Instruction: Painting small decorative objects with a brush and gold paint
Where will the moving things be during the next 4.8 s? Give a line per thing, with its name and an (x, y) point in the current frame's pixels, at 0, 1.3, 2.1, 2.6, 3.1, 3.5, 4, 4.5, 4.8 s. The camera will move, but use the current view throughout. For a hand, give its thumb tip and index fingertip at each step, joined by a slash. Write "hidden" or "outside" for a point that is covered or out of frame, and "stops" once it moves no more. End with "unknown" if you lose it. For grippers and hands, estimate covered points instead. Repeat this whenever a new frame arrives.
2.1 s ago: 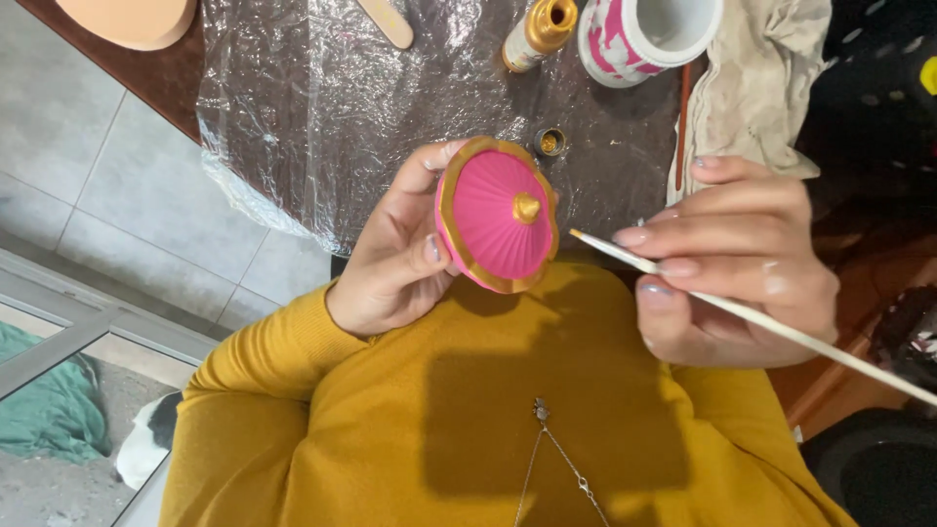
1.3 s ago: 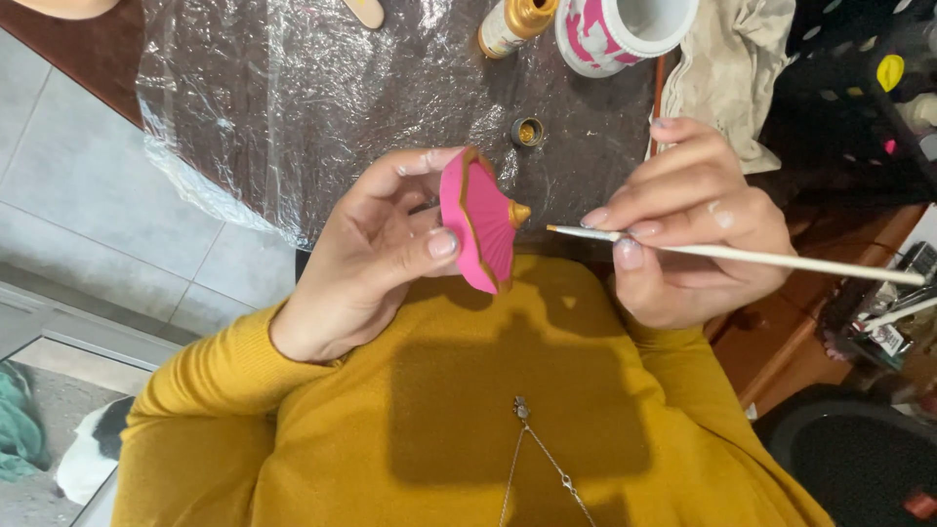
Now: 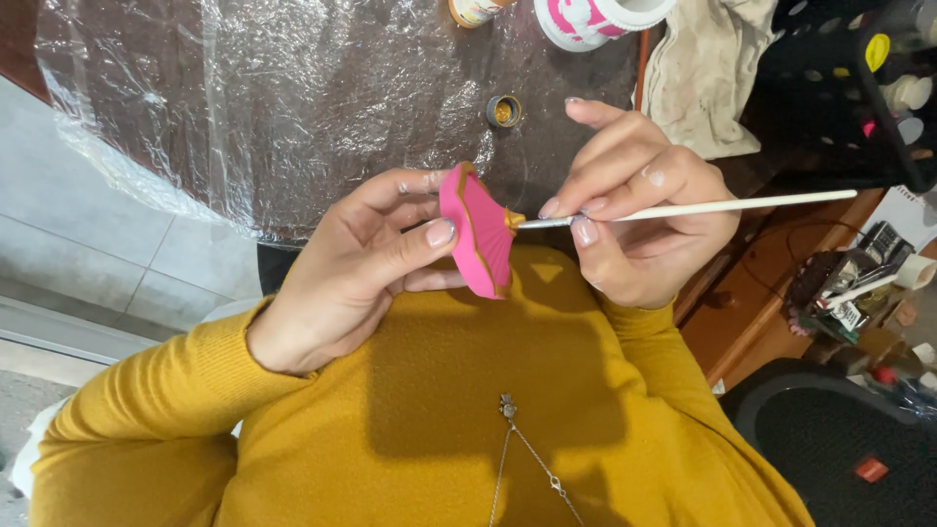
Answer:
pink lid with gold rim and knob: (479, 230) (476, 232) (462, 219) stops
thin white paintbrush: (685, 209) (686, 212) (631, 298) stops
left hand: (444, 233)/(457, 189) (445, 237)/(456, 196) (459, 285)/(421, 173) stops
right hand: (580, 209)/(597, 217) (584, 212)/(598, 222) (551, 250)/(572, 254) (548, 251)/(568, 254) (546, 255)/(567, 258) (548, 251)/(571, 256) (545, 256)/(565, 262) stops

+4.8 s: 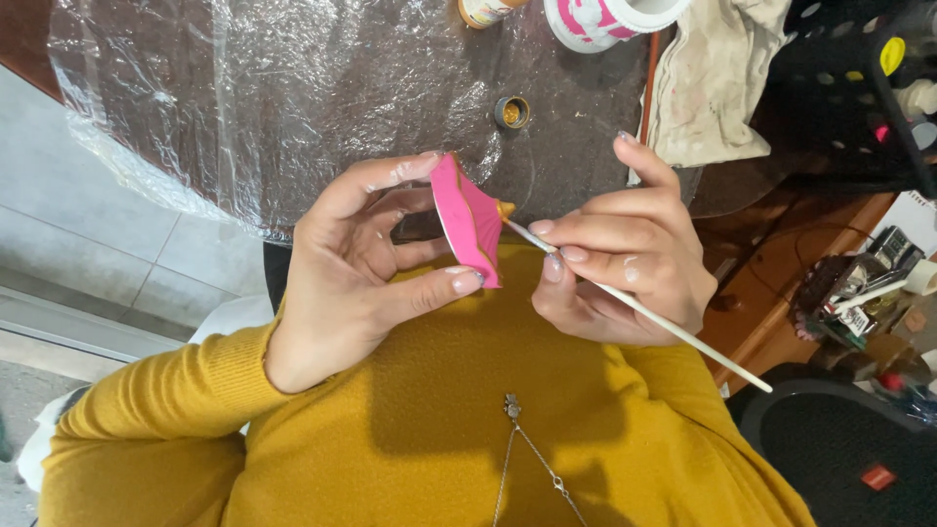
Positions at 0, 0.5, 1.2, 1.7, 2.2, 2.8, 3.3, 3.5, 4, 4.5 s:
left hand: (470, 284)/(435, 170) (470, 286)/(435, 172) (470, 286)/(435, 172) (469, 285)/(434, 171) (454, 262)/(431, 165) (450, 258)/(431, 167) (441, 249)/(427, 168) (434, 245)/(432, 168) (428, 237)/(431, 171) (428, 232)/(440, 171)

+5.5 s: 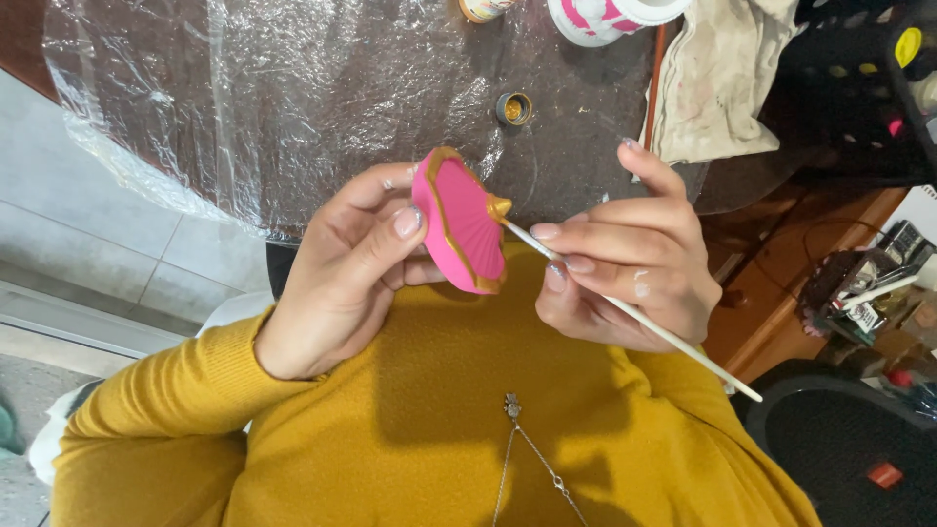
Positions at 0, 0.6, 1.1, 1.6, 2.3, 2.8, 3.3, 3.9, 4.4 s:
pink lid with gold rim and knob: (460, 220) (460, 218) (459, 219) (461, 221) (475, 222) (471, 223) (474, 221) (483, 229) (496, 249)
thin white paintbrush: (630, 309) (636, 313) (634, 314) (690, 289) (715, 189) (721, 219) (732, 240) (730, 244) (773, 248)
left hand: (421, 219)/(446, 177) (417, 212)/(444, 178) (415, 212)/(445, 179) (410, 209)/(451, 178) (439, 241)/(459, 170) (441, 257)/(438, 169) (469, 297)/(431, 168) (480, 309)/(434, 183) (505, 326)/(453, 239)
right hand: (559, 266)/(577, 269) (566, 271)/(581, 271) (561, 267)/(580, 271) (619, 260)/(640, 247) (617, 205)/(605, 204) (627, 212)/(616, 211) (631, 230)/(627, 231) (634, 239)/(598, 248) (681, 241)/(667, 234)

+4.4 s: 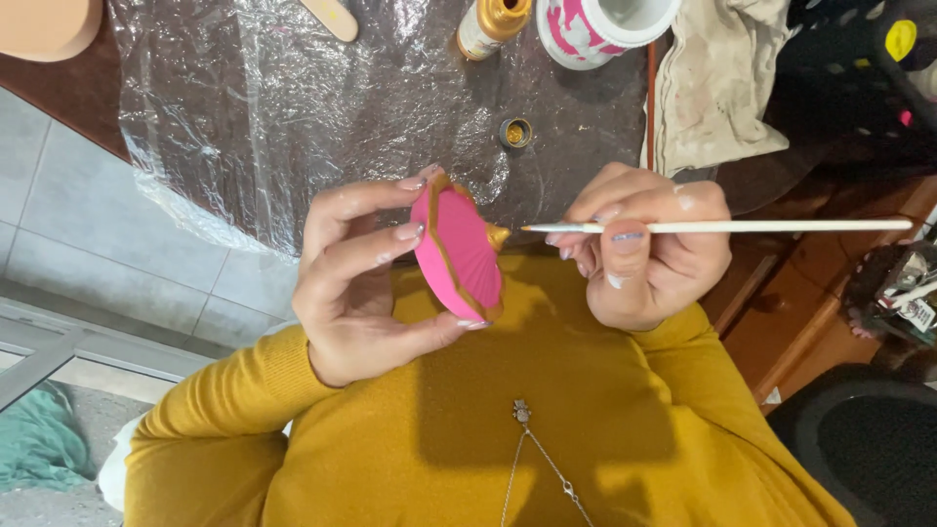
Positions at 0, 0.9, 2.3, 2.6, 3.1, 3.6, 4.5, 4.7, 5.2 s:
pink lid with gold rim and knob: (458, 247) (470, 273) (441, 183) (442, 178) (443, 178) (442, 179) (448, 193) stops
thin white paintbrush: (716, 227) (737, 265) (748, 250) (681, 297) (630, 317) (637, 306) (688, 197) stops
left hand: (478, 321)/(410, 238) (456, 317)/(451, 331) (358, 189)/(447, 127) (363, 183)/(454, 128) (364, 181)/(460, 132) (363, 179)/(463, 129) (367, 192)/(460, 130) (362, 198)/(462, 129) (364, 185)/(478, 140)
right hand: (624, 227)/(621, 223) (620, 275)/(622, 255) (669, 237)/(634, 207) (590, 268)/(585, 241) (570, 275)/(563, 259) (569, 254)/(560, 248) (615, 209)/(601, 194) (610, 201)/(598, 187) (614, 206)/(603, 193)

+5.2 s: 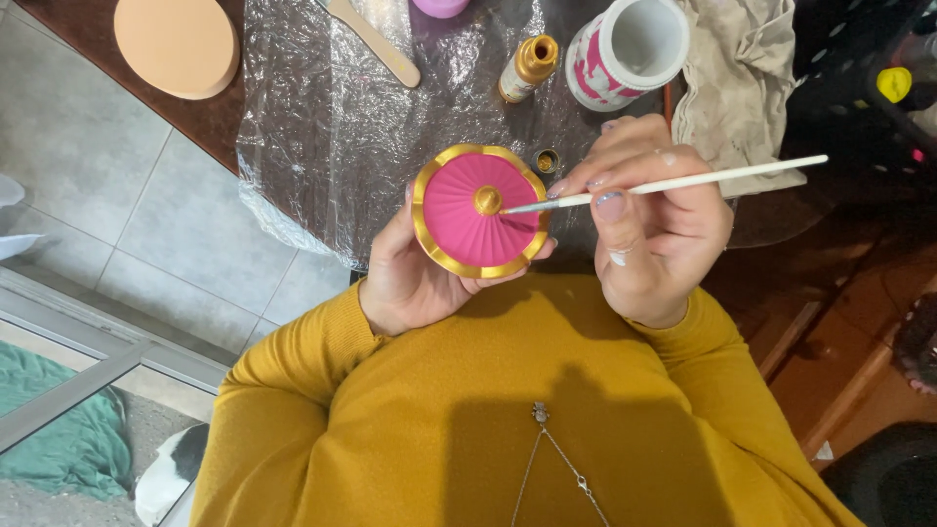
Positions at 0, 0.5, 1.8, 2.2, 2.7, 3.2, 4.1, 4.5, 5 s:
pink lid with gold rim and knob: (480, 211) (482, 212) (483, 195) (480, 195) (477, 198) (461, 197) (456, 105) (453, 105) (447, 123)
thin white paintbrush: (662, 184) (680, 180) (663, 192) (658, 188) (684, 199) (633, 289) (754, 246) (744, 235) (702, 216)
left hand: (416, 194)/(509, 171) (417, 201)/(507, 167) (436, 225)/(458, 146) (426, 217)/(472, 159) (422, 221)/(466, 157) (470, 265)/(401, 168) (322, 125)/(446, 77) (297, 118)/(446, 59) (308, 167)/(426, 81)
right hand: (603, 192)/(599, 189) (624, 182)/(616, 178) (607, 188)/(607, 183) (601, 183)/(599, 179) (635, 191)/(638, 178) (600, 277)/(592, 261) (727, 239)/(726, 215) (708, 226)/(711, 206) (662, 200)/(659, 189)

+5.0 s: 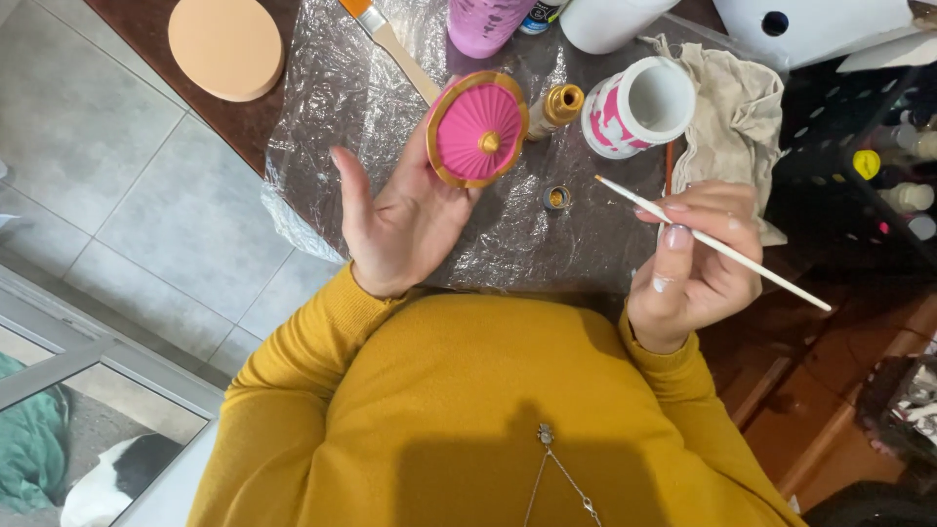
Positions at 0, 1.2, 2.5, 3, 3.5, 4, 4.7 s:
pink lid with gold rim and knob: (477, 129) (476, 210) (475, 214) stops
thin white paintbrush: (713, 243) (599, 276) (561, 294) (560, 293) (561, 298) (562, 298) (565, 289)
left hand: (336, 151)/(461, 86) (474, 242)/(463, 180) (462, 240)/(464, 193) (461, 242)/(462, 194) (461, 241)/(464, 197) stops
right hand: (680, 225)/(674, 215) (575, 269)/(581, 263) (545, 286)/(549, 289) (544, 285)/(546, 287) (542, 288)/(543, 292) (544, 290)/(545, 291) (548, 280)/(553, 284)

